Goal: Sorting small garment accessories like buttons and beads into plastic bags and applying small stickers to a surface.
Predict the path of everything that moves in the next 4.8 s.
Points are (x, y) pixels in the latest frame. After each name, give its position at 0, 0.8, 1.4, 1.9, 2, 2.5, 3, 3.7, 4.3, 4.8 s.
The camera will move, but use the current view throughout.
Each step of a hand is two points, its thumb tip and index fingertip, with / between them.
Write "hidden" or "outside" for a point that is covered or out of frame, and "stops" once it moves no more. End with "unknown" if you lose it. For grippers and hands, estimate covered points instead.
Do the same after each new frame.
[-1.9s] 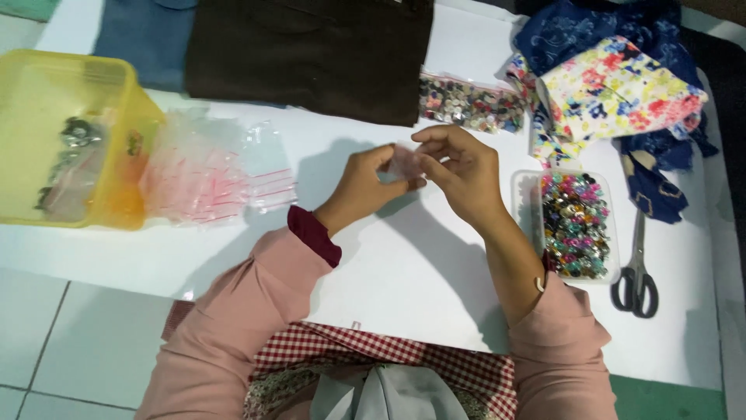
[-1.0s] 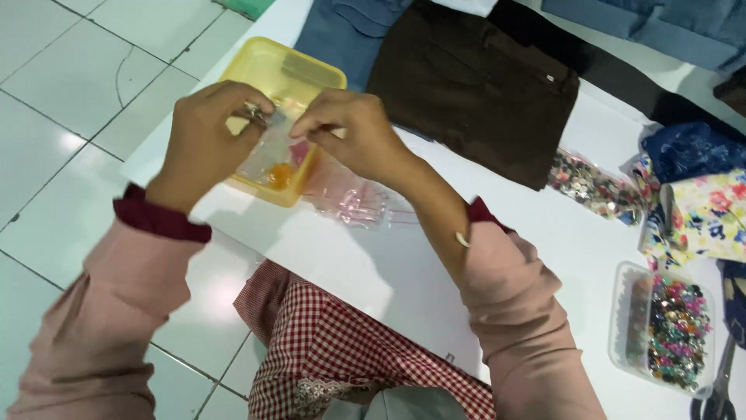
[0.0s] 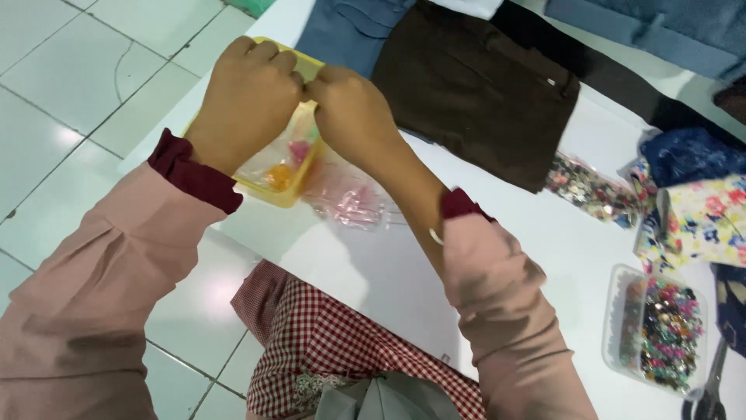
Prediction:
left hand: (269, 83)/(281, 99) (630, 307)/(632, 306) (642, 340)/(651, 334) (658, 341)/(665, 334) (658, 339)/(665, 332) (661, 341)/(670, 337) (666, 340)/(682, 339) (527, 235)/(536, 236) (554, 240)/(567, 235) (649, 316)/(653, 313)
right hand: (339, 110)/(305, 100) (660, 343)/(661, 325) (675, 355)/(680, 344) (683, 360)/(688, 346) (677, 359)/(685, 343) (671, 353)/(674, 339) (663, 350)/(670, 343) (553, 258)/(552, 252) (604, 279)/(608, 270) (673, 342)/(675, 326)

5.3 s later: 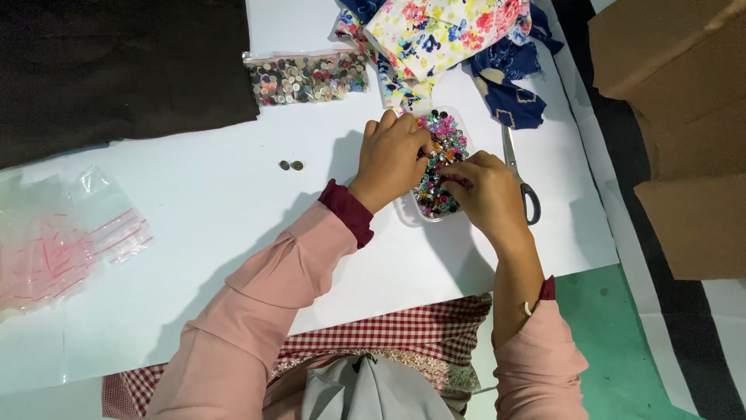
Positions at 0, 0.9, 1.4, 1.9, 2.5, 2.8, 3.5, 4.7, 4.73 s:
dark round button: hidden (369, 153) (286, 167) stops
left hand: (423, 159)/(423, 154) (365, 159)/(364, 154) (273, 177)/(275, 172) (273, 171)/(272, 162) (376, 190)/(382, 181) (417, 196)/(423, 186) (424, 193)/(426, 187) (433, 185)/(433, 181) (432, 184)/(432, 180)
right hand: (450, 183)/(445, 172) (426, 160)/(425, 153) (310, 164)/(306, 162) (312, 165)/(308, 160) (455, 181)/(446, 172) (458, 204)/(455, 189) (445, 193)/(441, 178) (460, 178)/(456, 173) (460, 179)/(456, 174)

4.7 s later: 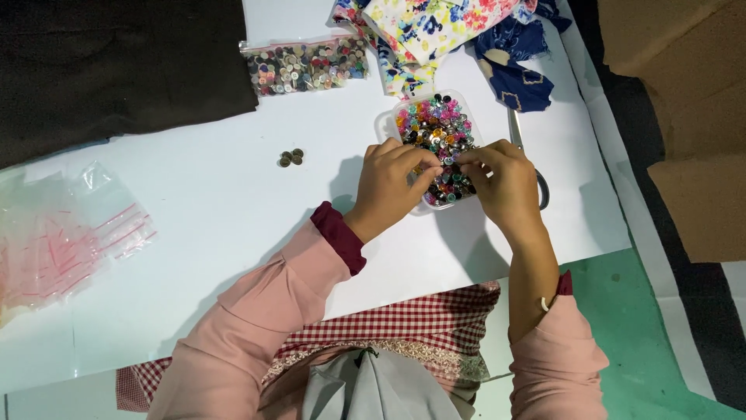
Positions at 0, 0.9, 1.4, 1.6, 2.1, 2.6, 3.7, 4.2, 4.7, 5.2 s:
dark round button: hidden (386, 169) (289, 161) (290, 165) stops
dark round button: hidden (406, 152) (300, 160) (299, 167) stops
left hand: (437, 170)/(437, 166) (382, 170)/(383, 168) (285, 170)/(286, 163) (288, 171)/(288, 163) (326, 179)/(331, 172) (428, 162)/(429, 155) (428, 154)/(434, 145) (443, 147)/(441, 150) (460, 141)/(460, 133) (302, 159)/(305, 156)
right hand: (465, 165)/(462, 159) (413, 154)/(413, 149) (314, 158)/(310, 153) (311, 168)/(308, 162) (431, 144)/(424, 131) (463, 169)/(457, 155) (466, 142)/(465, 140) (472, 137)/(469, 139) (473, 141)/(473, 141) (353, 164)/(349, 153)

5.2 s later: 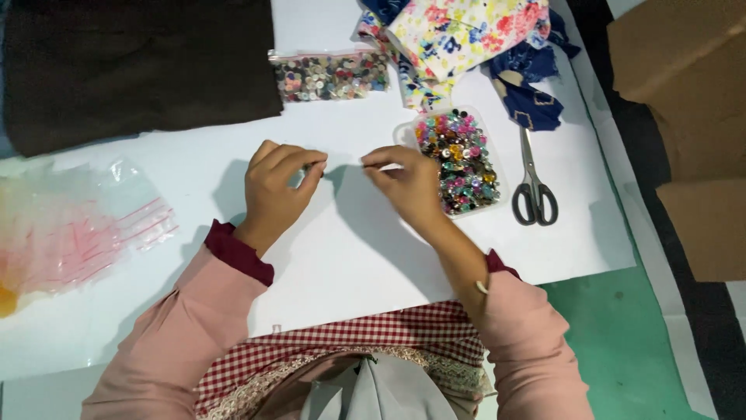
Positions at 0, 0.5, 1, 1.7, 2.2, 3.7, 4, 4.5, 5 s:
small clear zip bag: hidden hidden hidden hidden (145, 205) (286, 160) (284, 160) (269, 152) (269, 153)
dark round button: (324, 160) (311, 174) stops
dark round button: (364, 166) (319, 175) (311, 183) stops
left hand: (321, 161)/(325, 158) (307, 180)/(309, 168) (221, 206)/(213, 181) (147, 228)/(114, 189) (158, 219)/(114, 184) (303, 167)/(276, 154) (305, 164)/(289, 130) (293, 154)/(264, 123) (296, 157)/(268, 124)
right hand: (369, 170)/(366, 159) (331, 177)/(322, 157) (285, 211)/(278, 210) (153, 205)/(134, 196) (173, 188)/(137, 176) (300, 155)/(288, 148) (297, 157)/(290, 145) (322, 137)/(311, 133) (325, 152)/(315, 150)

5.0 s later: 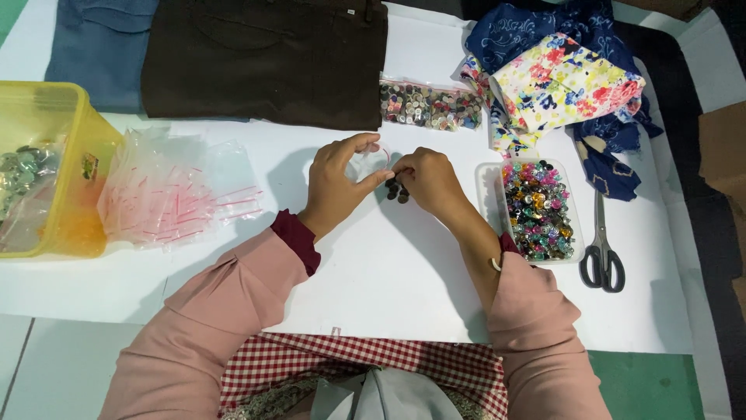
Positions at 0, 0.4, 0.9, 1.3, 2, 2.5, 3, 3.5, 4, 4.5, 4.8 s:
dark round button: (399, 175) (399, 144) hidden hidden hidden hidden hidden hidden hidden hidden hidden
right hand: (406, 174)/(397, 170) (407, 144)/(401, 138) (402, 148)/(398, 139) (392, 183)/(391, 171) (382, 155)/(381, 146) (415, 185)/(405, 180) (409, 196)/(396, 184) (418, 163)/(412, 153) (385, 161)/(384, 155) (403, 212)/(391, 190) (405, 201)/(397, 198)

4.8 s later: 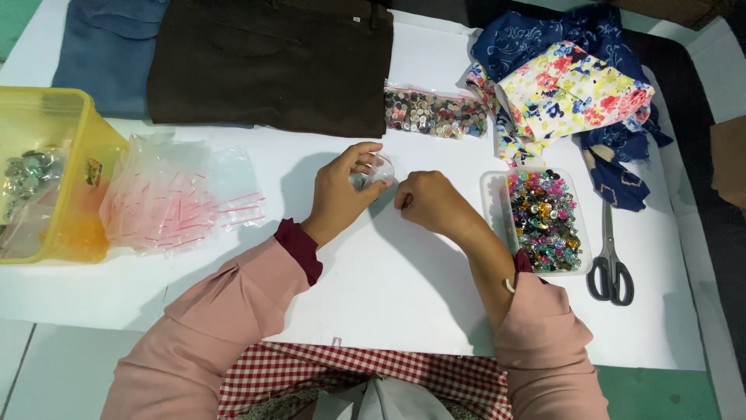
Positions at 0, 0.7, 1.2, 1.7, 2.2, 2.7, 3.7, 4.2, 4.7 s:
small clear zip bag: (373, 174) (375, 176) (380, 179) (362, 182) (120, 209) (7, 173) hidden hidden hidden
left hand: (385, 185)/(381, 147) (391, 189)/(388, 151) (394, 191)/(385, 142) (380, 197)/(377, 185) (144, 215)/(130, 196) outside (90, 166)/(91, 167) (435, 196)/(441, 193) (521, 254)/(523, 237)
right hand: (407, 210)/(399, 207) (391, 174)/(391, 159) (400, 178)/(391, 171) (392, 172)/(394, 154) (165, 188)/(168, 166) (49, 173)/(44, 190) (129, 176)/(92, 182) (475, 202)/(465, 187) (568, 260)/(566, 236)

